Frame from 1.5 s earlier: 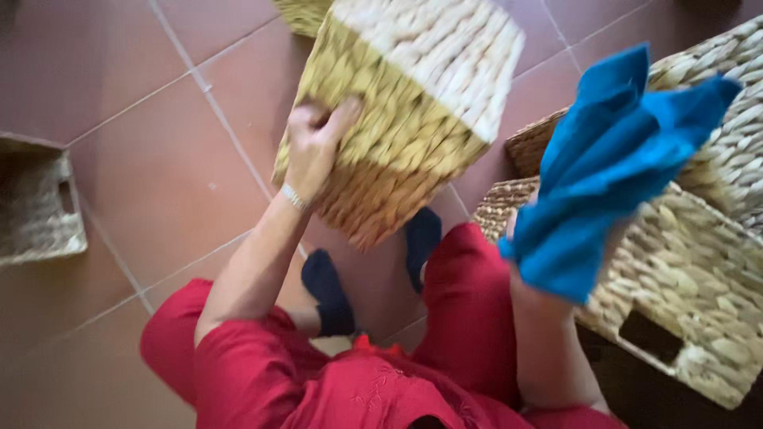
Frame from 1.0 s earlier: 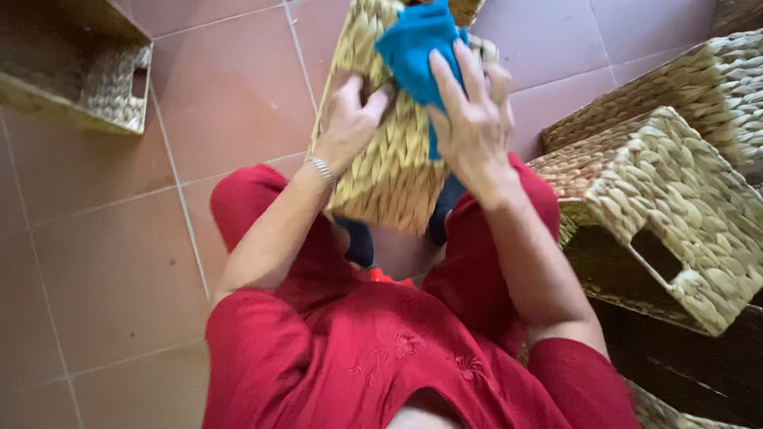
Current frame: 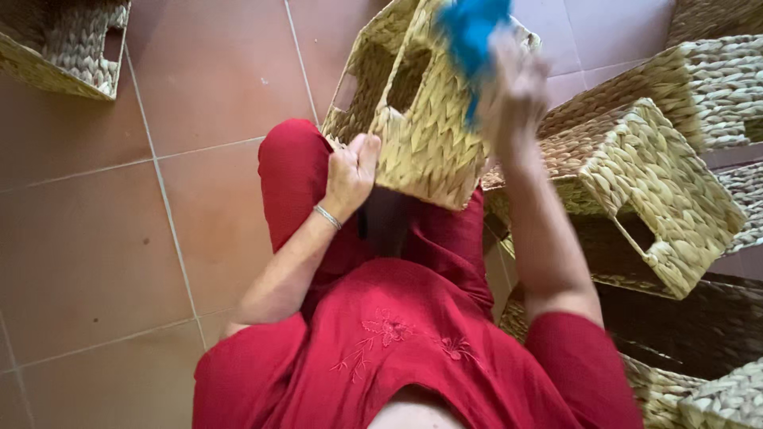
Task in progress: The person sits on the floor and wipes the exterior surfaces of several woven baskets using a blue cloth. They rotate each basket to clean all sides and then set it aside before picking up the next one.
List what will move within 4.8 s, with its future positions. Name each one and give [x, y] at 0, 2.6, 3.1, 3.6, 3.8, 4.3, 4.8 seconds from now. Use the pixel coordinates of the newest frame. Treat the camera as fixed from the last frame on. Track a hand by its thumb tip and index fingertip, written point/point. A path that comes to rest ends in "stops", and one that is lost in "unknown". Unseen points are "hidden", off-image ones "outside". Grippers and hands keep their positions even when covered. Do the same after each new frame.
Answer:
woven rectangular basket: [423, 101] [389, 136] [376, 103] [337, 84] [344, 58] [376, 75] [377, 29]
blue cloth: [471, 36] hidden [388, 55] [365, 72] [391, 86] outside [397, 49]
left hand: [376, 138]/[372, 153] [340, 179]/[340, 167] [356, 126]/[355, 109] [331, 83]/[326, 73] [339, 83]/[345, 74] [356, 136]/[362, 134] [330, 91]/[341, 102]

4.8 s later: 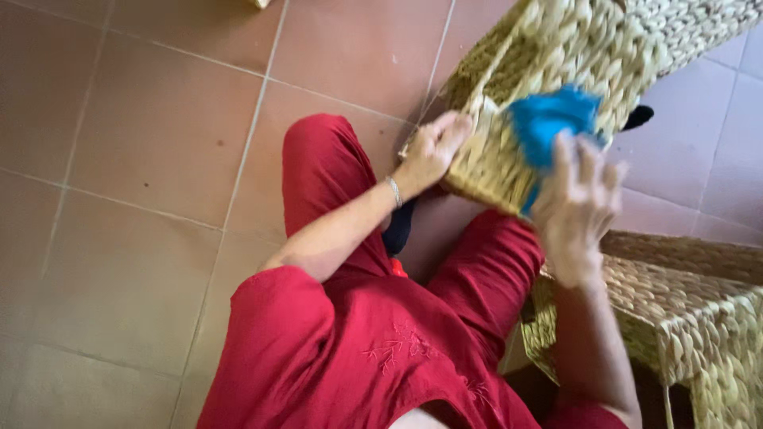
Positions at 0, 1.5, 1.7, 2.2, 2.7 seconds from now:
woven rectangular basket: [542, 95] [475, 145] [449, 181] [433, 189] [483, 137]
blue cloth: [552, 125] [615, 85] [584, 139] [534, 172] [532, 183]
left hand: [465, 125]/[466, 138] [389, 153]/[398, 141] [399, 125]/[408, 106] [425, 90]/[426, 111] [386, 166]/[399, 161]
right hand: [561, 160]/[567, 133] [625, 96]/[646, 68] [595, 160]/[595, 140] [551, 174]/[540, 158] [513, 194]/[541, 175]

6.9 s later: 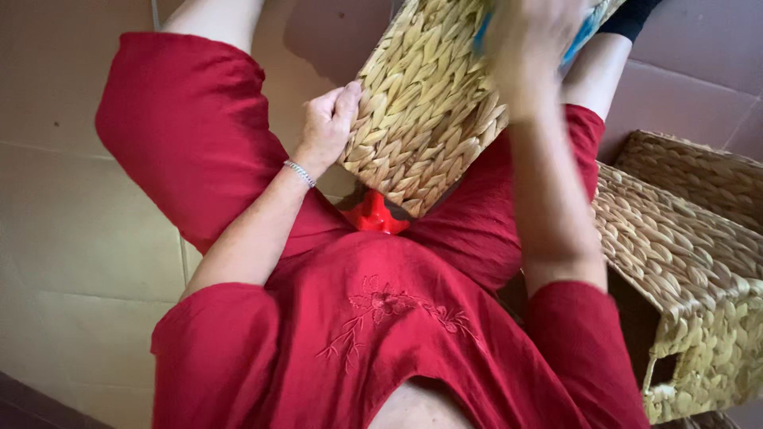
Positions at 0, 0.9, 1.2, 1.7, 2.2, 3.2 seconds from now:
woven rectangular basket: [435, 95] [433, 90] [449, 68] [454, 35] outside [485, 8]
blue cloth: [531, 30] [561, 56] [398, 172] outside [378, 128] [379, 144]
left hand: [354, 87]/[361, 100] [342, 86]/[344, 109] [346, 83]/[348, 87] [348, 65]/[350, 75] [352, 34]/[368, 57] [352, 35]/[366, 55]
right hand: [517, 5]/outside [567, 5]/outside [413, 211]/[403, 187] outside [393, 167]/[372, 135] [385, 187]/[375, 158]

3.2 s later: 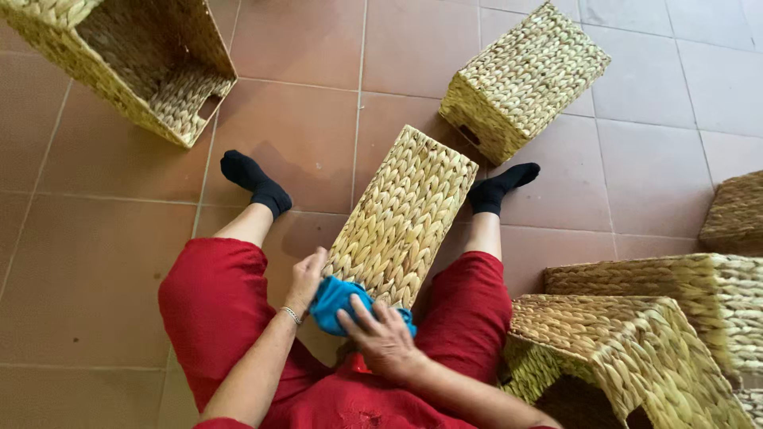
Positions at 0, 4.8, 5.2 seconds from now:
woven rectangular basket: [399, 220] [379, 271] [381, 268]
blue cloth: [346, 306] [445, 237] [397, 311]
left hand: [323, 246]/[333, 256] [318, 276]/[317, 291] [318, 276]/[318, 278]
right hand: [356, 343]/[343, 315] [443, 229]/[456, 209] [410, 336]/[406, 315]

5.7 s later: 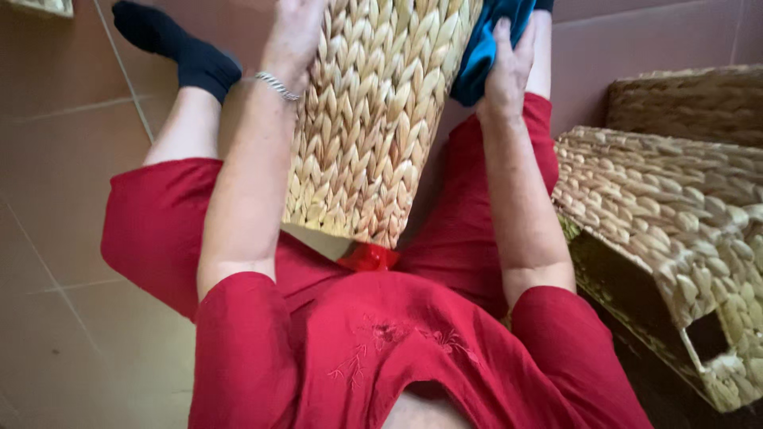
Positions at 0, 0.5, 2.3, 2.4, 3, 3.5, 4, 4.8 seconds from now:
woven rectangular basket: [370, 107] [405, 51] [413, 21] [416, 22] [385, 25] outside [397, 27] [417, 17]
blue cloth: [489, 48] [564, 33] [373, 22] [382, 140] [393, 137] [403, 135] outside outside
left hand: outside [266, 3]/[292, 7] [313, 99]/[346, 93] [311, 102]/[345, 79] [314, 97]/[347, 83] [330, 106]/[347, 89] [321, 115]/[336, 92] [324, 103]/[345, 94]
right hand: [503, 14]/outside [550, 62]/[573, 22] [412, 83]/[391, 28] [416, 179]/[395, 142] unknown

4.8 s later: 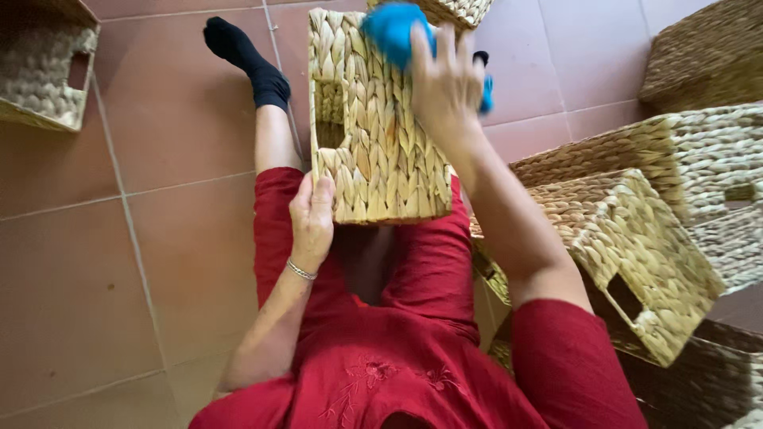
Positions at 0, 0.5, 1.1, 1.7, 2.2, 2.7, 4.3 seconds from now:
woven rectangular basket: [381, 125] [380, 115] [379, 124] [380, 119] [375, 134] [374, 122] [367, 117]
blue cloth: [402, 36] [410, 158] [400, 16] [397, 188] [392, 5] [355, 207] [412, 47]
left hand: [323, 177]/[334, 173] [321, 174]/[328, 160] [320, 176]/[324, 156] [319, 175]/[323, 157] [320, 189]/[324, 168] [287, 184]/[320, 181] [336, 143]/[343, 138]
right hand: [417, 63]/[418, 26] [423, 195]/[414, 158] [413, 43]/[414, 4] [409, 220]/[402, 188] [404, 34]/outside [363, 240]/[345, 208] [412, 85]/[412, 45]

